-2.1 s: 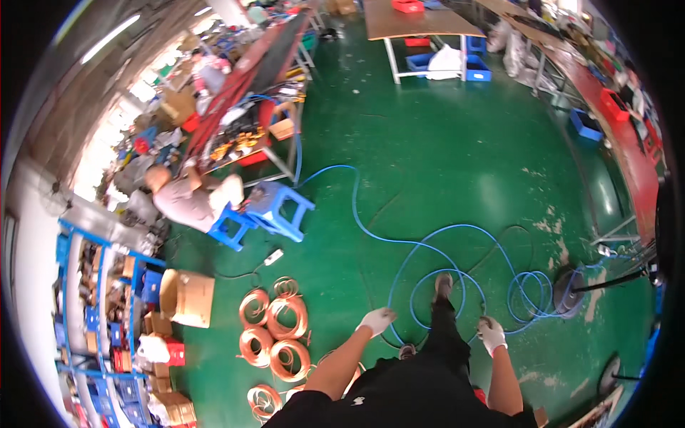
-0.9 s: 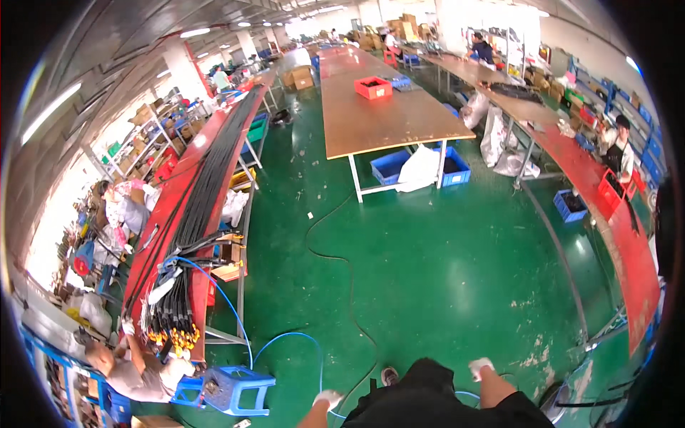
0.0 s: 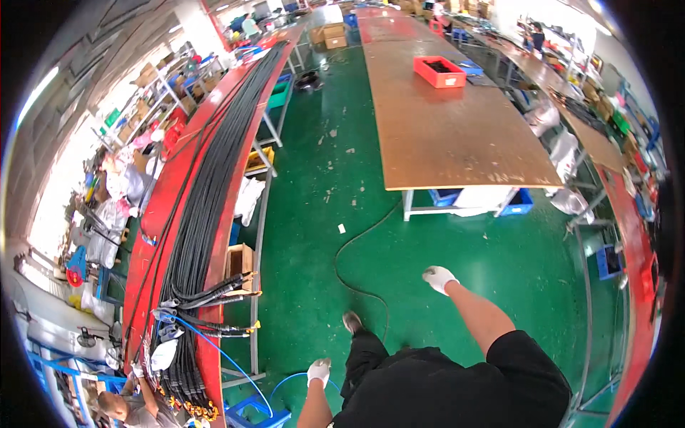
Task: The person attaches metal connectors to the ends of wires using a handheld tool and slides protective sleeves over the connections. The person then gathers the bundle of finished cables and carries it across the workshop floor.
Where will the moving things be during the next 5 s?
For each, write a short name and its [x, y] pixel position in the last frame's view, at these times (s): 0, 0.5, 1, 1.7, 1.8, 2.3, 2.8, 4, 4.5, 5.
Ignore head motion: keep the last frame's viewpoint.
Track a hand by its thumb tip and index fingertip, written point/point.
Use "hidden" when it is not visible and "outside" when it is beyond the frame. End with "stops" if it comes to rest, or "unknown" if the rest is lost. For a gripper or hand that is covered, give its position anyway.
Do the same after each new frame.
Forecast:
left hand: [328, 361]/[327, 361] [295, 309]/[294, 313] [283, 239]/[285, 241] [289, 181]/[286, 186] [290, 161]/[289, 167] [297, 128]/[295, 135] [303, 116]/[302, 122] [316, 73]/[315, 78] [318, 72]/[317, 76] [321, 53]/[320, 56]
right hand: [423, 278]/[424, 276] [369, 276]/[379, 275] [341, 208]/[350, 216] [354, 174]/[355, 180] [350, 159]/[349, 164] [341, 121]/[345, 127] [348, 97]/[350, 102] [356, 57]/[358, 58] [359, 59]/[361, 61] [360, 51]/[361, 54]

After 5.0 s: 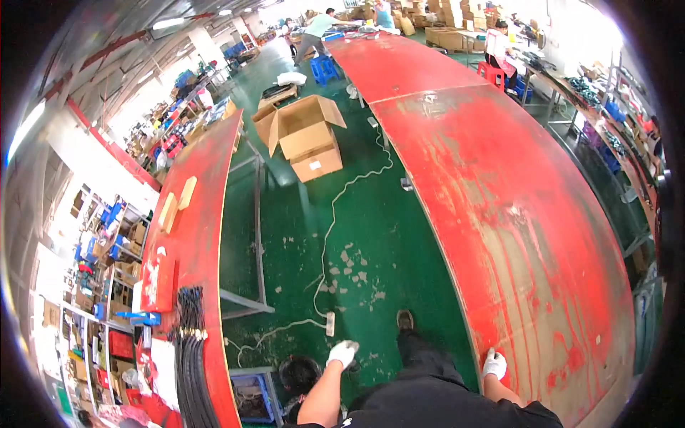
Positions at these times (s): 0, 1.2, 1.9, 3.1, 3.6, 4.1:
left hand: [358, 344]/[354, 344] [321, 191]/[319, 198] [321, 145]/[319, 152] [304, 143]/[303, 148] [311, 118]/[311, 125] [294, 107]/[295, 112]
right hand: [492, 350]/[491, 358] [438, 195]/[439, 202] [393, 108]/[395, 112] [379, 108]/[385, 114] [357, 96]/[365, 93] [352, 87]/[359, 86]

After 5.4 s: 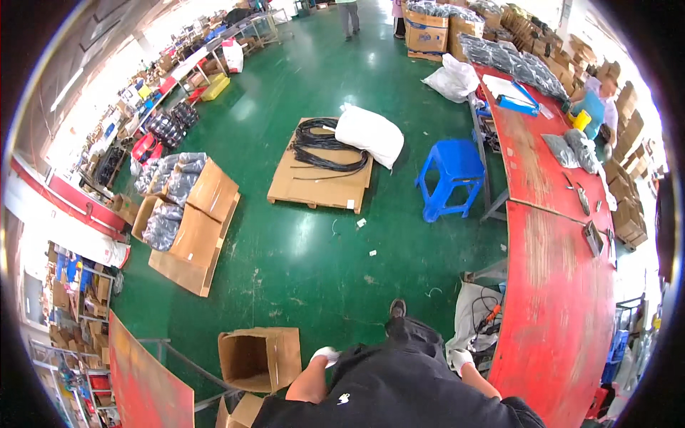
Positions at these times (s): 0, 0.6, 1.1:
left hand: [342, 353]/[336, 354] [356, 261]/[350, 265] [330, 212]/[325, 221]
right hand: [449, 350]/[446, 351] [450, 261]/[448, 263] [450, 231]/[449, 234]

